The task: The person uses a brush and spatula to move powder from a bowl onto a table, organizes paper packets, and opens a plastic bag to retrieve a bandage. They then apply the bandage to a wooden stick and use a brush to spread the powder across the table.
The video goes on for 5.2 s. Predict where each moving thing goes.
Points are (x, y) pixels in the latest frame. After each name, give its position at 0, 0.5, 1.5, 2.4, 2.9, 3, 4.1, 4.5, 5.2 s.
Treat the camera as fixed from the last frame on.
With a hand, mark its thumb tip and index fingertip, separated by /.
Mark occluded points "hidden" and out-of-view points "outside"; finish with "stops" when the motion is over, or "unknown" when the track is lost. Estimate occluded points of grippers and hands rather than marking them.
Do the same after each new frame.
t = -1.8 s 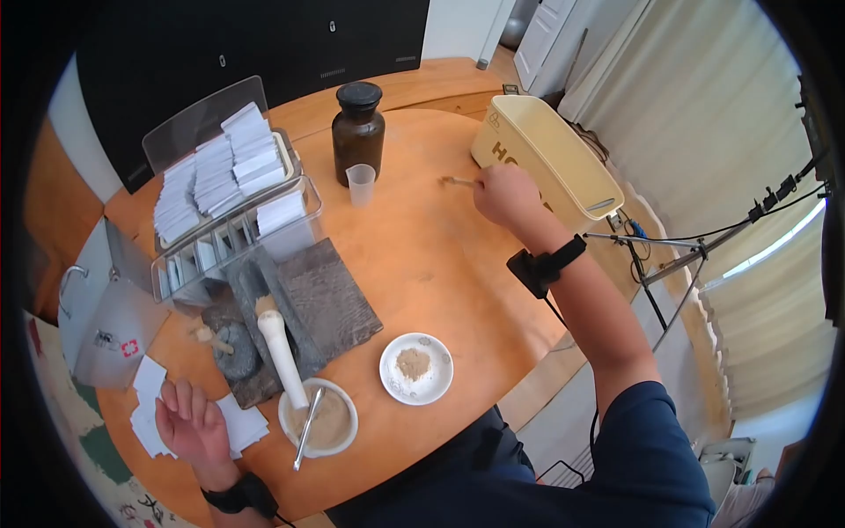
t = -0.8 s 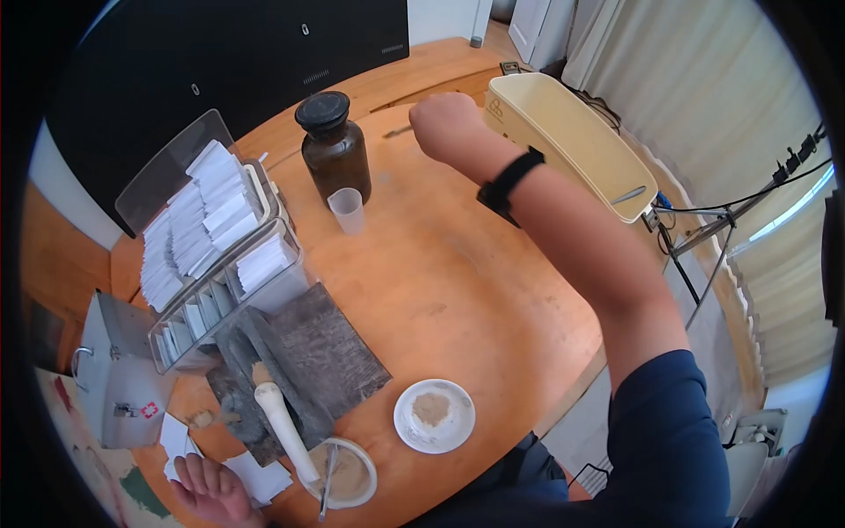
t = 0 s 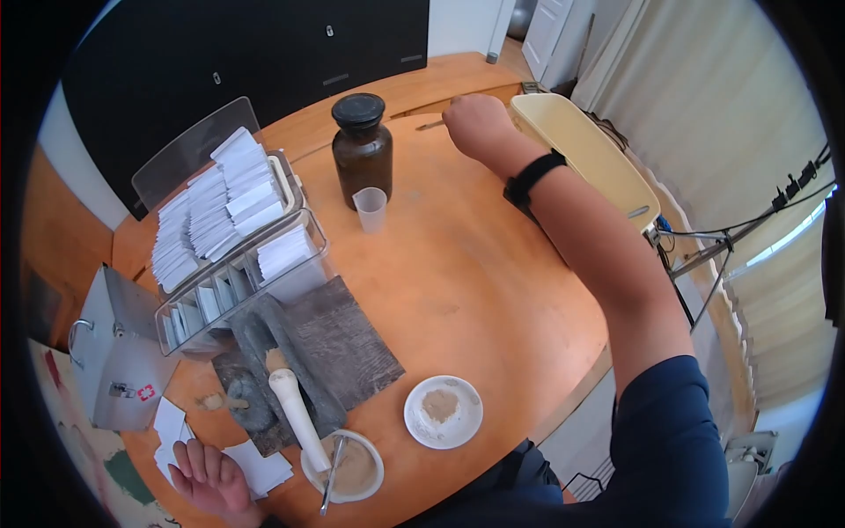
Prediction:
small wooden paintbrush: (440, 123) (446, 190) (456, 141) (464, 214) (471, 210) (474, 205) (427, 181) (435, 177) (450, 212)
right hand: (461, 125)/(461, 129) (478, 183)/(478, 185) (475, 148)/(476, 152) (498, 208)/(490, 207) (502, 211)/(503, 212) (506, 207)/(507, 209) (454, 182)/(452, 186) (472, 184)/(461, 182) (479, 210)/(473, 211)

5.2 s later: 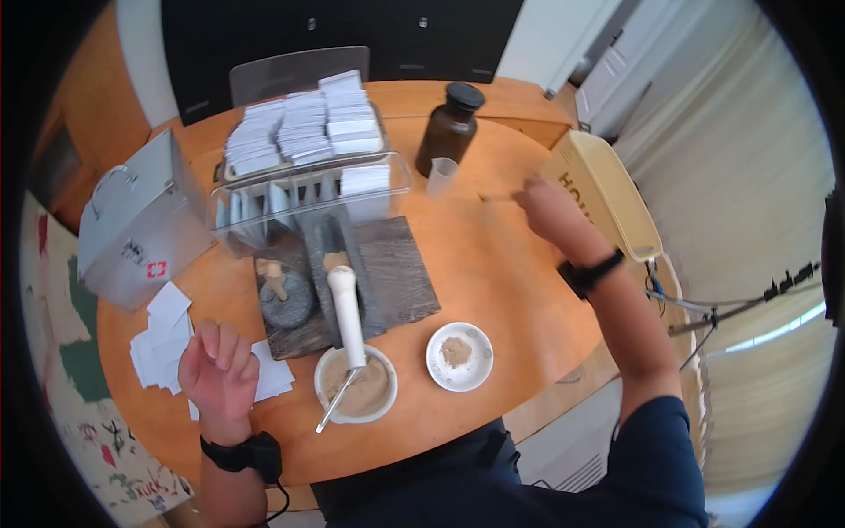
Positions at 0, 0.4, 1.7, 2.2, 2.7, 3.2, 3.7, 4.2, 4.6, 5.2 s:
small wooden paintbrush: (506, 198) (518, 199) (526, 220) (522, 274) (555, 277) (524, 221) (511, 186) (500, 214) (471, 213) (489, 243)
right hand: (528, 203)/(522, 203) (535, 209)/(534, 211) (550, 223)/(550, 226) (538, 294)/(538, 281) (561, 294)/(559, 284) (553, 229)/(550, 222) (525, 187)/(519, 184) (510, 210)/(510, 205) (485, 216)/(487, 211) (497, 241)/(499, 240)

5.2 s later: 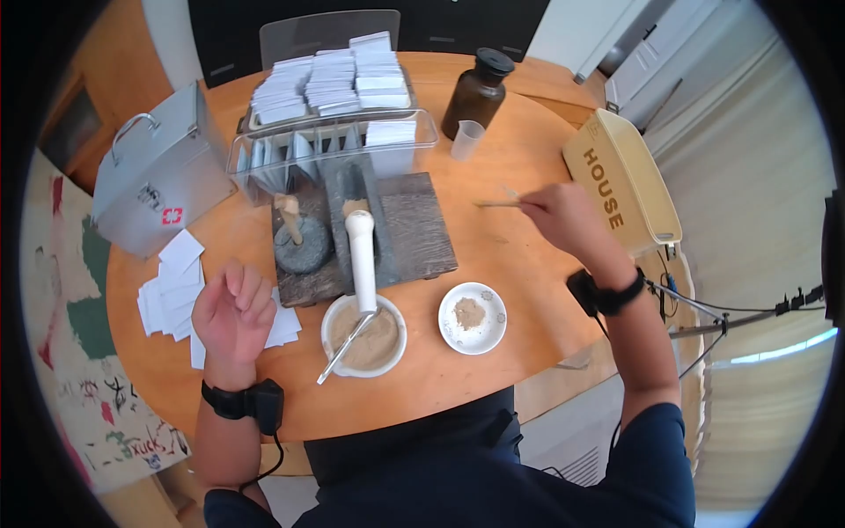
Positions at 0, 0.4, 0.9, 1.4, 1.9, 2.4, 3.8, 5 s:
small wooden paintbrush: (511, 205) (495, 206) (530, 244) (542, 259) (568, 264) (588, 286) (535, 245) (513, 214)
right hand: (519, 203)/(522, 203) (510, 207)/(508, 197) (552, 254)/(551, 252) (566, 272)/(566, 271) (585, 272)/(583, 270) (601, 292)/(601, 287) (547, 259)/(543, 256) (523, 222)/(520, 222)

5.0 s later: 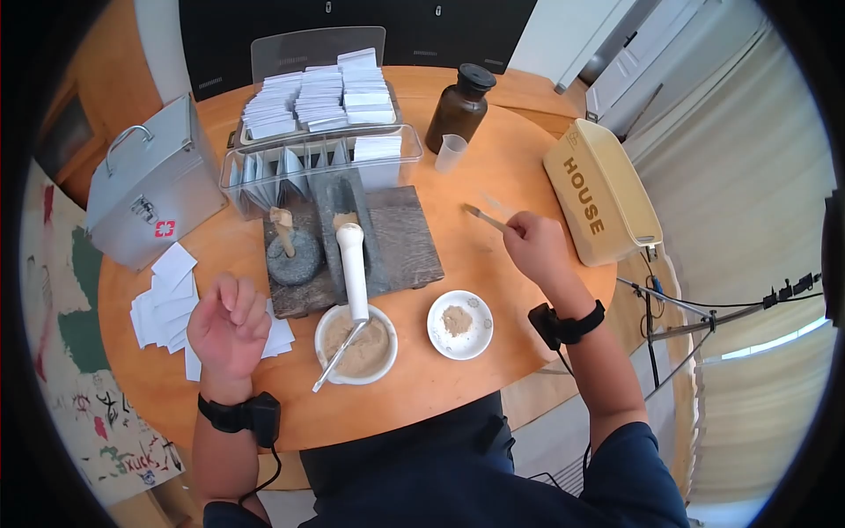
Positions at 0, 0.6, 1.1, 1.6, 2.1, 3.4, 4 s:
small wooden paintbrush: (496, 223) (500, 163) (505, 171) (532, 199) (544, 220) (577, 247) (592, 288)
right hand: (506, 231)/(503, 231) (513, 170)/(512, 172) (522, 181)/(522, 182) (550, 208)/(548, 210) (559, 224)/(559, 230) (591, 264)/(591, 263) (605, 303)/(606, 299)

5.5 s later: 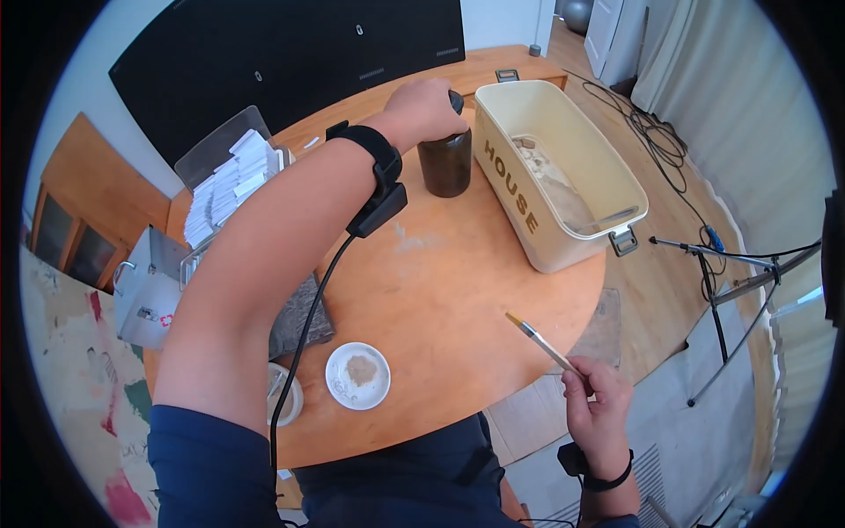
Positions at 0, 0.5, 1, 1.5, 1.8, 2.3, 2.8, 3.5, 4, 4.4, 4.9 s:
small wooden paintbrush: (549, 350) (548, 344) (550, 350) (570, 360) (570, 355) (383, 225) (308, 142) (335, 173) (329, 176) (334, 136) (355, 150)
clear plastic measuring cup: (342, 196) (342, 196) (355, 194) (445, 219) (509, 240) (507, 237) (504, 234) hidden hidden hidden hidden
left hand: (460, 129)/(445, 101) (370, 135)/(351, 112) (354, 197)/(353, 174) (510, 237)/(505, 222) (504, 245)/(498, 213) (149, 351)/(152, 341) (185, 425)/(194, 422) (124, 357)/(129, 354) (133, 354)/(138, 350) (137, 353)/(142, 348) (141, 352)/(148, 347)
right hand: (569, 372)/(570, 365) (571, 369)/(572, 361) (573, 374)/(574, 367) (588, 389)/(589, 381) (589, 387)/(588, 378) (426, 238)/(425, 237) (320, 144)/(323, 147) (357, 172)/(360, 176) (347, 171)/(353, 173) (353, 140)/(353, 142) (373, 160)/(375, 160)

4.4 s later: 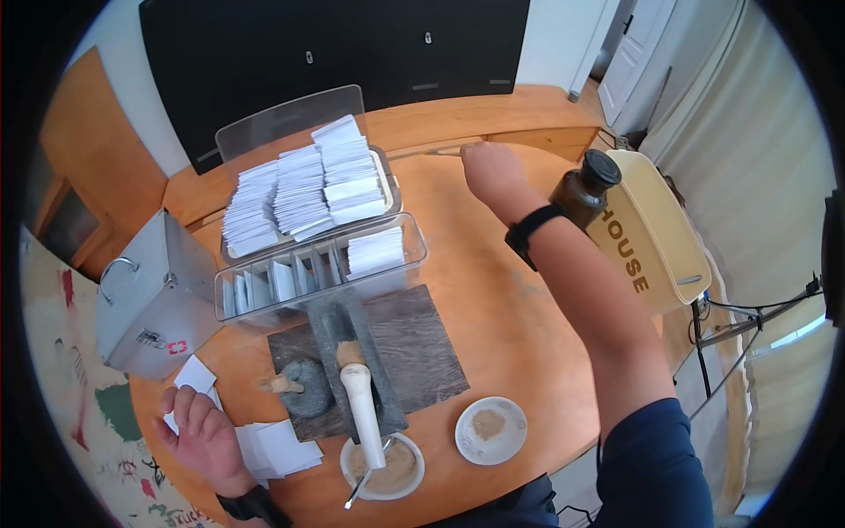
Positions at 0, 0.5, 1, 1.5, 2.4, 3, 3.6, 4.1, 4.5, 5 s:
small wooden paintbrush: (453, 154) (491, 181) (487, 208) (496, 212) (503, 200) (488, 231) (475, 253) (471, 242) (469, 167) (478, 211)
left hand: (156, 419)/(165, 411) (160, 412)/(174, 407) (164, 412)/(176, 408) (165, 414)/(179, 410) (172, 414)/(188, 411) (183, 414)/(197, 410) stops
right hand: (477, 167)/(474, 168) (513, 198)/(512, 198) (516, 207)/(515, 209) (522, 221)/(522, 220) (527, 214)/(526, 215) (521, 228)/(517, 230) (511, 247)/(503, 245) (505, 239)/(500, 238) (490, 174)/(491, 179) (510, 216)/(509, 218)

